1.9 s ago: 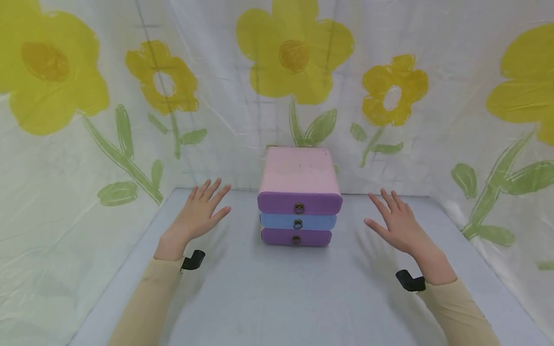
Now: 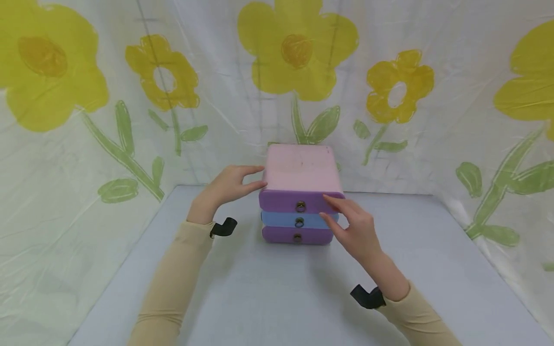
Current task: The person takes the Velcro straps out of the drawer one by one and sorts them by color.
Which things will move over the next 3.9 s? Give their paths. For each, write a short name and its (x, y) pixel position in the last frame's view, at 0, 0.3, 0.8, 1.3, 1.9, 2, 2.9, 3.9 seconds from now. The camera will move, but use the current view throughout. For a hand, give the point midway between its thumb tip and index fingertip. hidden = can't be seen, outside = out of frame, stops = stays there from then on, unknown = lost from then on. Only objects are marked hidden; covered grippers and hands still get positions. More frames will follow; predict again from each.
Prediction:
purple top drawer: (301, 201) (301, 201) (301, 201) (301, 201) (301, 201) (301, 201) (301, 203) (304, 212)
right hand: (319, 209) (309, 213) (303, 214) (300, 214) (297, 214) (297, 214) (299, 216) (301, 227)

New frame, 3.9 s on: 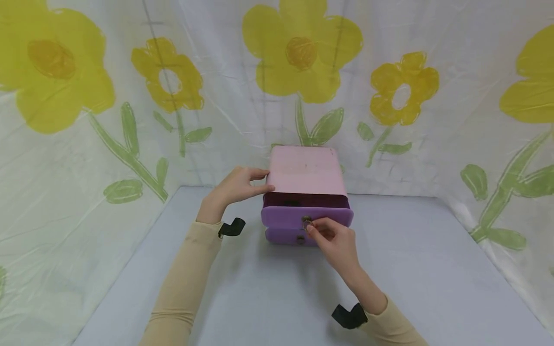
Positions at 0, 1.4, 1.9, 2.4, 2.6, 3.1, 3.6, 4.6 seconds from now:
purple top drawer: (307, 213) (307, 224) (307, 228) (306, 231) (306, 232) (306, 236) stops
right hand: (305, 229) (305, 243) (305, 248) (305, 252) (305, 252) (304, 257) (304, 260) (314, 261)

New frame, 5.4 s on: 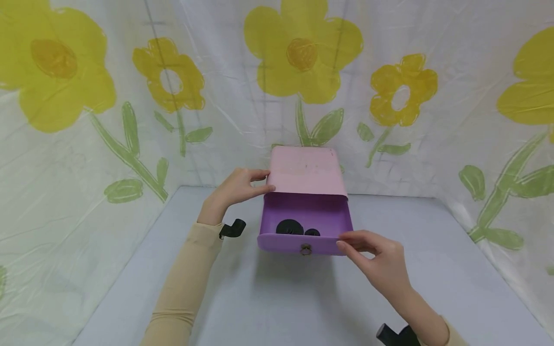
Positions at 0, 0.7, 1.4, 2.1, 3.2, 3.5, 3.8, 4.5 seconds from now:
small black Velcro roll: (313, 233) (313, 233) (313, 233) (313, 233) (314, 233) (314, 233) (317, 231) (332, 225)
right hand: (336, 244) (331, 224) (313, 228) (312, 233) (308, 238) (308, 237) (310, 235) (322, 227)

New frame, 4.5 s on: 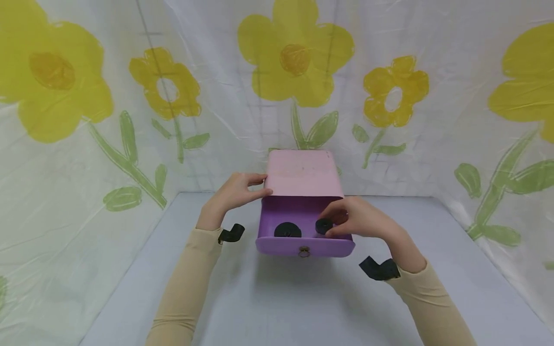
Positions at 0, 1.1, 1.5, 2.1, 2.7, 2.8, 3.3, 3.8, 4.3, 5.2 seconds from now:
small black Velcro roll: (324, 226) (351, 213) (360, 212) (369, 215) (373, 218) (373, 219) (377, 223) (376, 226) (374, 227) (369, 226)
right hand: (319, 228) (349, 217) (358, 215) (367, 217) (370, 219) (371, 220) (373, 224) (373, 227) (371, 228) (366, 226)

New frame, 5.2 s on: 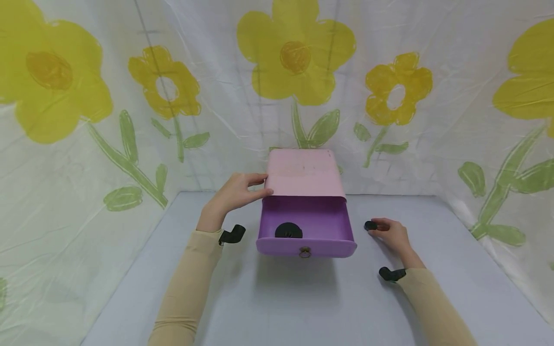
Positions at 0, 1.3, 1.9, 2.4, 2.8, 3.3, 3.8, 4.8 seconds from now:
right hand: (368, 226) (378, 224) (374, 217) (367, 214) (361, 214) (350, 212) (328, 214) (296, 226)

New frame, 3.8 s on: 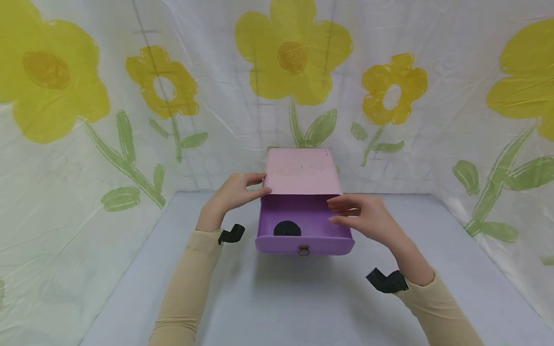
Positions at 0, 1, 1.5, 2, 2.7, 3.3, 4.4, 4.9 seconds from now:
large black Velcro roll: (287, 230) (287, 230) (287, 230) (287, 230) (288, 230) (292, 228) (310, 217) (323, 212)
right hand: (327, 212) (295, 225) (290, 227) (287, 230) (287, 231) (289, 229) (308, 220) (322, 213)

